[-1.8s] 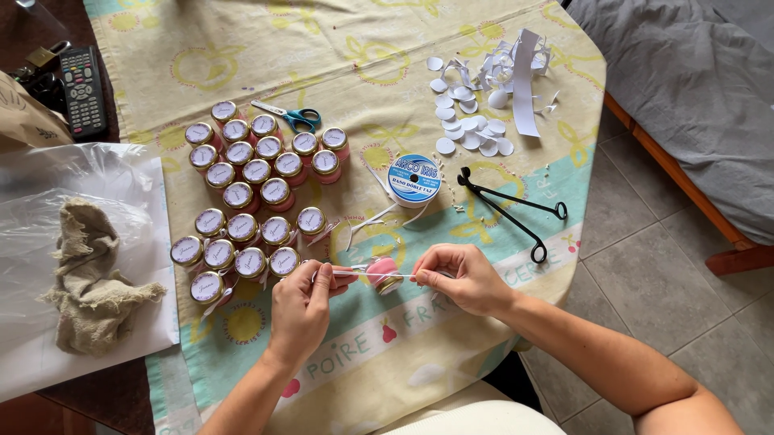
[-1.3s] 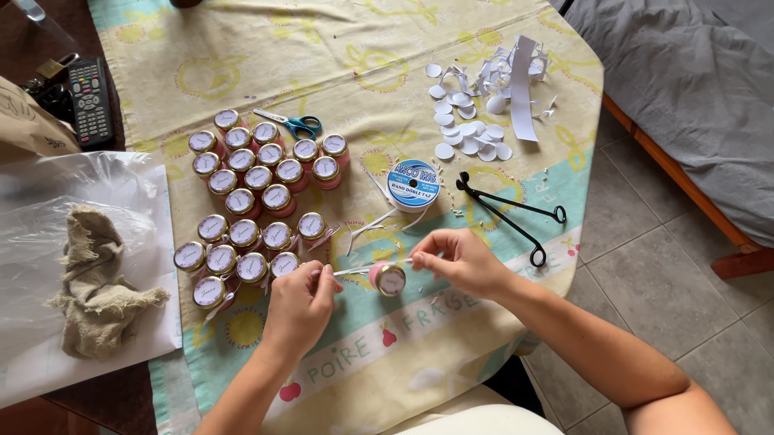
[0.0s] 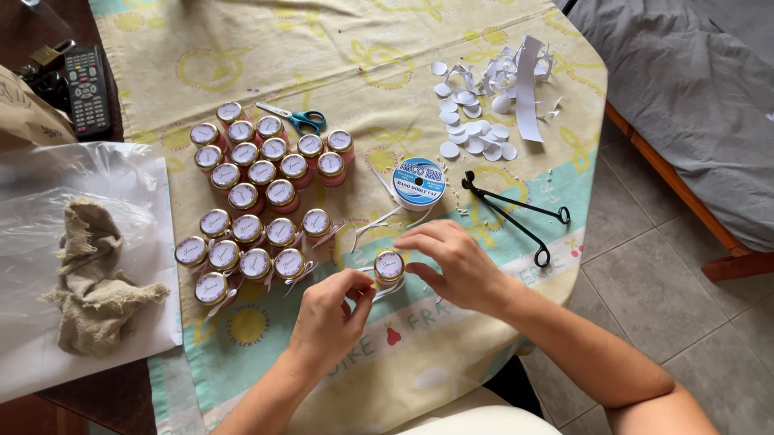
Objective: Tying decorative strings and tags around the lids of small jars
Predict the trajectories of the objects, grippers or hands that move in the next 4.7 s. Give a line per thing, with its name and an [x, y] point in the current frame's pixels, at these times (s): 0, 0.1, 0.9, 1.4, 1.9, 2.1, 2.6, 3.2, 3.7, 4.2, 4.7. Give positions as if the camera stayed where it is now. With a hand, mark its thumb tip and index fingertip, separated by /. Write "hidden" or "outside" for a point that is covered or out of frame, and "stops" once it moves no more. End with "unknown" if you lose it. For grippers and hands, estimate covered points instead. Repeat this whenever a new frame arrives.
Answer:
thin white ribbon piece: [386, 290] [386, 289] [400, 284] [399, 285] [387, 285] [385, 283] stops
right hand: [404, 266]/[397, 251] [410, 274]/[412, 268] [429, 286]/[434, 285] [430, 287]/[430, 287] [393, 281]/[386, 279] [384, 287]/[381, 285] [385, 288]/[375, 281] [382, 286]/[382, 286] [383, 290]/[387, 295] [376, 284]/[383, 289] [381, 282]/[389, 291]

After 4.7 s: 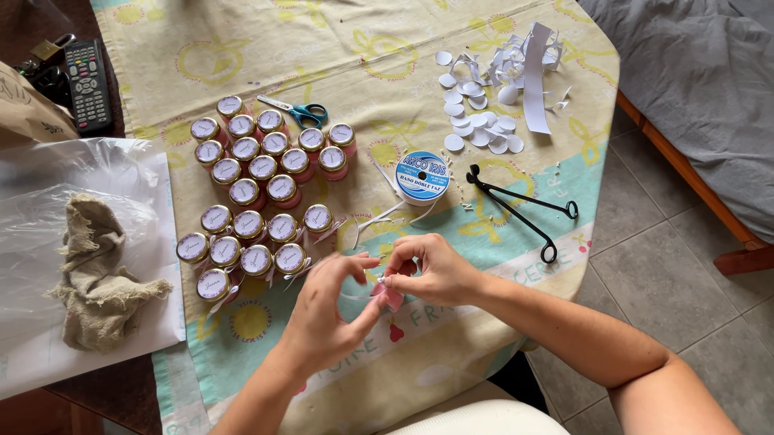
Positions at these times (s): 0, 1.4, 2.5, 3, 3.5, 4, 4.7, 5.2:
small pink jar with gold lid: [389, 294] [389, 294] [397, 294] [396, 296] [399, 297] [398, 297] [387, 241] [388, 242]
thin white ribbon piece: [381, 280] [390, 294] [393, 291] [392, 291] [393, 291] [391, 293] [384, 246] [385, 250]
left hand: [384, 299]/[368, 284] [390, 290]/[386, 287] [372, 302]/[377, 303] [367, 298]/[369, 286] [391, 298]/[384, 310] [390, 298]/[380, 307] [391, 251]/[379, 247] [391, 256]/[381, 254]
right hand: [383, 280]/[391, 288] [396, 284]/[389, 287] [403, 278]/[410, 280] [414, 269]/[411, 267] [397, 280]/[413, 288] [394, 285]/[405, 281] [394, 241]/[399, 239] [395, 244]/[399, 242]

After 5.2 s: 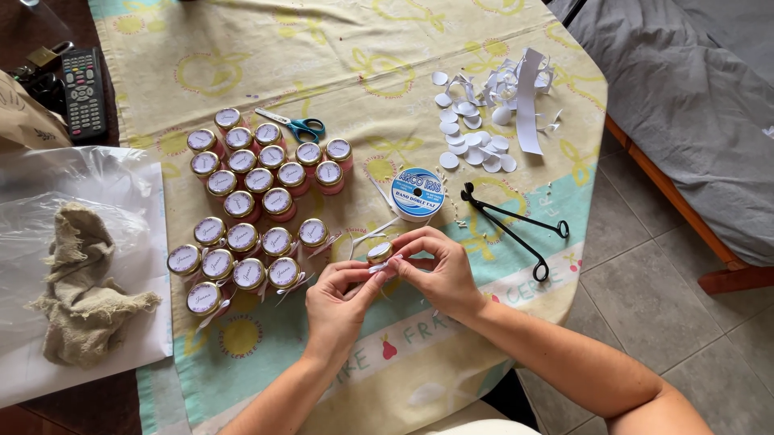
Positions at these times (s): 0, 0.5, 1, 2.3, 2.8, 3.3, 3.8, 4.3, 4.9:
thin white ribbon piece: [379, 267] [379, 272] [381, 269] [386, 252] [383, 260] [385, 264] [382, 270] [386, 261] [382, 260]
left hand: [384, 273]/[374, 270] [380, 273]/[374, 272] [370, 267]/[359, 260] [371, 269]/[376, 255] [380, 268]/[369, 264] [380, 267]/[376, 268] [395, 276]/[381, 266] [386, 269]/[378, 264] [387, 267]/[377, 262]
right hand: [389, 261]/[393, 258] [388, 266]/[391, 266] [395, 253]/[397, 255] [401, 263]/[400, 244] [384, 272]/[390, 252] [393, 252]/[396, 251] [385, 257]/[392, 256] [391, 249]/[396, 251] [391, 252]/[397, 252]

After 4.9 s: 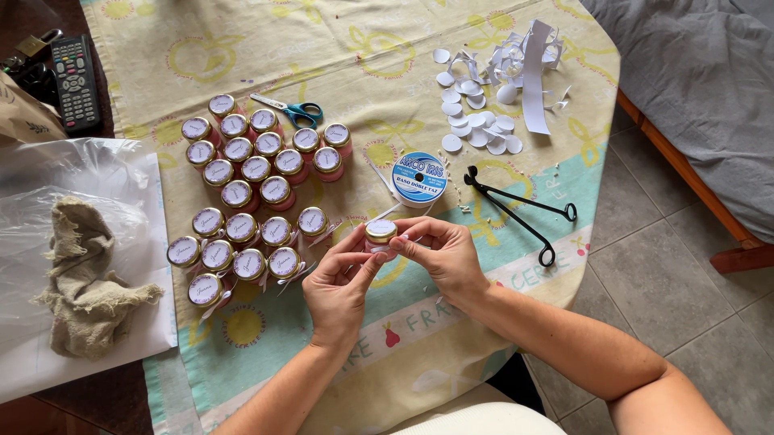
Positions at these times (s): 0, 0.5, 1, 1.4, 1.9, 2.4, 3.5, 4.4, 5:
small pink jar with gold lid: [381, 237] [378, 239] [377, 246] [370, 248] [370, 256] [369, 251] [362, 248] [378, 255] [378, 257]
thin white ribbon piece: [381, 249] [380, 251] [376, 258] [380, 253] [382, 257] [380, 249] [352, 242] [390, 265] [386, 261]
left hand: [387, 255]/[376, 251] [382, 252]/[375, 251] [388, 261]/[366, 254] [387, 263]/[355, 233] [387, 263]/[366, 237] [382, 257]/[367, 234] [359, 250]/[347, 232] [395, 276]/[379, 237] [379, 268]/[373, 242]
right hand: [390, 240]/[397, 240] [385, 246]/[392, 245] [387, 251]/[394, 249] [386, 256]/[386, 244] [385, 268]/[390, 263] [382, 260]/[386, 257] [363, 289]/[373, 287] [398, 281]/[379, 226] [386, 284]/[380, 247]

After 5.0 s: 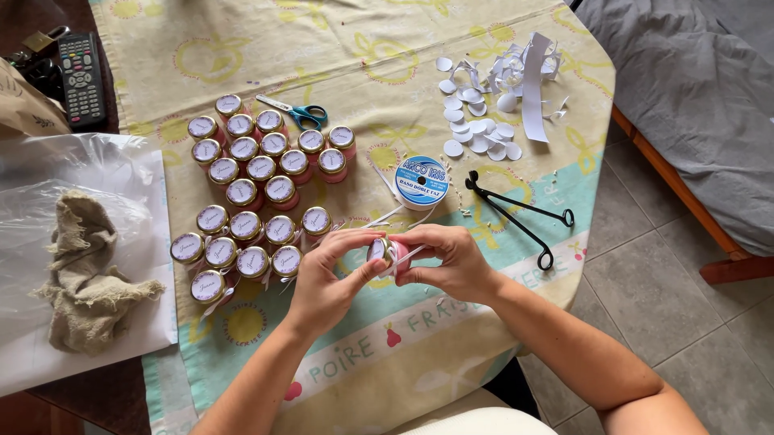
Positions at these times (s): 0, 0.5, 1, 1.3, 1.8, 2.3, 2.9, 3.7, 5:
thin white ribbon piece: [394, 259] [408, 261] [407, 255] [391, 250] [386, 255] [382, 250] [382, 249] [386, 262] [380, 256]
left hand: [388, 265]/[382, 240] [391, 278]/[381, 225] [383, 268]/[368, 241] [386, 260]/[379, 260] [382, 253]/[373, 257] [377, 248]/[370, 252] [375, 250]/[371, 255] [398, 280]/[382, 242] [384, 268]/[383, 248]
right hand: [393, 282]/[389, 245] [400, 284]/[395, 237] [400, 282]/[401, 242] [388, 273]/[398, 242] [378, 280]/[397, 252] [386, 238]/[383, 232] [385, 243]/[391, 241] [391, 288]/[382, 243] [557, 250]/[550, 237]

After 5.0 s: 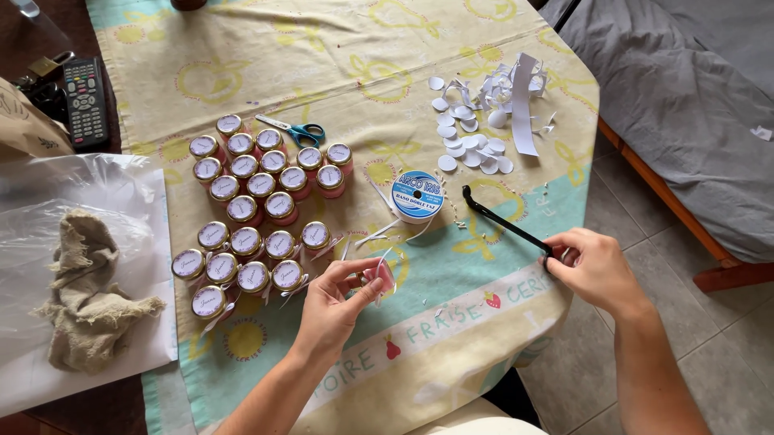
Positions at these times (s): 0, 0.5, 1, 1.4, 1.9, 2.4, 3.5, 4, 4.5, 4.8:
thin white ribbon piece: [379, 271] [375, 275] [369, 279] [373, 285] [372, 284] [372, 286] [368, 291] [366, 286] stops
black metal wick trimmer: [512, 227] [460, 300] [453, 298] [458, 295] [454, 303] [449, 310] [450, 316] [479, 287] [454, 340] [455, 330]
left hand: [382, 282]/[381, 262] [384, 284]/[382, 261] [386, 286]/[379, 248] [387, 290]/[389, 253] [388, 292]/[386, 250] [388, 295]/[386, 258] [387, 299]/[387, 264] [383, 293]/[380, 261] [357, 274]/[359, 252] [361, 276]/[365, 254]
right hand: [549, 261]/[543, 249] [505, 332]/[495, 317] [505, 329]/[491, 319] [509, 334]/[504, 311] [504, 338]/[495, 320] [504, 340]/[485, 326] [502, 347]/[491, 335] [522, 329]/[504, 318] [506, 379]/[490, 349] [506, 371]/[490, 344]

